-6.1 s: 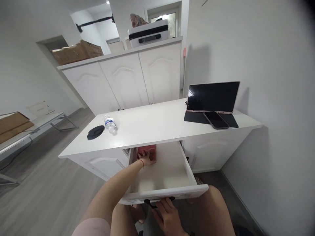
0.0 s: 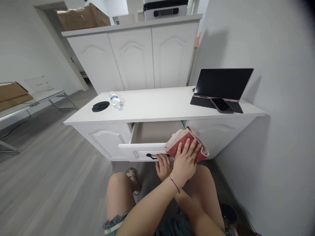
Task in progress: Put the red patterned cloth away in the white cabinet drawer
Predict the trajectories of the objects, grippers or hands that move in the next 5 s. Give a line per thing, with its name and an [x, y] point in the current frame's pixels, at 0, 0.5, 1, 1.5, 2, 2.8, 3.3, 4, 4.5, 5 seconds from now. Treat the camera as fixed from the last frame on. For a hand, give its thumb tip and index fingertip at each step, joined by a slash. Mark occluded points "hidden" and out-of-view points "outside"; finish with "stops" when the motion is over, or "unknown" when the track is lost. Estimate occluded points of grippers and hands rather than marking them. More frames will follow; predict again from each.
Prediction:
red patterned cloth: [186, 142] [185, 151] [167, 150] [134, 154] [148, 155] [177, 158] [154, 158] [126, 164] [136, 189] [148, 193]
white drawer with black handle: [158, 149] [156, 149] [154, 148] [160, 150] [159, 150] [159, 149] [160, 147] [160, 150] [161, 150] [159, 138]
left hand: [197, 158]/[201, 144] [187, 164]/[197, 155] [173, 165]/[179, 153] [147, 161]/[142, 150] unknown

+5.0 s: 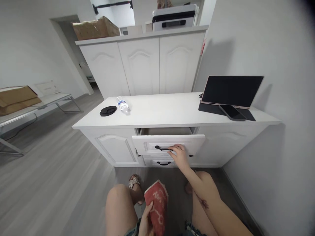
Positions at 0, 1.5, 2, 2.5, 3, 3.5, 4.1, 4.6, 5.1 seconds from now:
red patterned cloth: [157, 205] [162, 221] [161, 211] [152, 177] [140, 166] [135, 164] [131, 171] [136, 171] [153, 167]
white drawer with black handle: [167, 144] [165, 136] stops
white drawer with black handle: [163, 155] [163, 155] [163, 155] [163, 155] [165, 150] [166, 155] [169, 173] [171, 181] [171, 179]
left hand: [153, 203]/[154, 201] [159, 213]/[158, 212] [157, 204]/[158, 204] [145, 168]/[146, 169] [136, 161]/[139, 161] [134, 162]/[135, 160] [128, 168]/[131, 164] [131, 171]/[132, 168] [152, 158]/[153, 157]
right hand: [169, 150]/[167, 149] [180, 207]/[176, 207] [177, 203]/[174, 202] [172, 166]/[167, 164] [168, 160]/[164, 153] [167, 166]/[165, 161] [168, 184]/[167, 179] [169, 192]/[167, 190] [169, 192]/[166, 188]

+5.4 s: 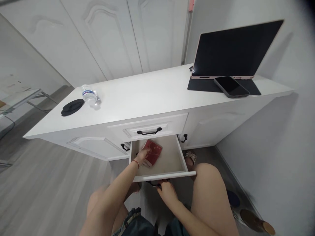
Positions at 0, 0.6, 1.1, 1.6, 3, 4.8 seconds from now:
red patterned cloth: [142, 157] [145, 146] [164, 143] [166, 150] hidden [167, 163]

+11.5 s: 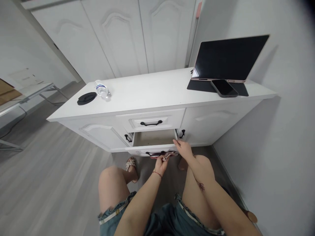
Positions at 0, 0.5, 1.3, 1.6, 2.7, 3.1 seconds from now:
red patterned cloth: [165, 155] [164, 152] [132, 155] [120, 154] [129, 154] [142, 154]
white drawer with black handle: [155, 149] [154, 149] [154, 150] [153, 150] [152, 137] [153, 136]
left hand: [166, 155]/[166, 149] [156, 151]/[160, 147] [125, 154]/[128, 148] [115, 156]/[118, 150] [129, 157]/[130, 151] [138, 160]/[140, 155]
right hand: [174, 140]/[175, 145] [174, 141]/[175, 146] [168, 144]/[168, 145] [158, 154]/[156, 152] [154, 139]/[152, 140] [150, 144]/[149, 140]

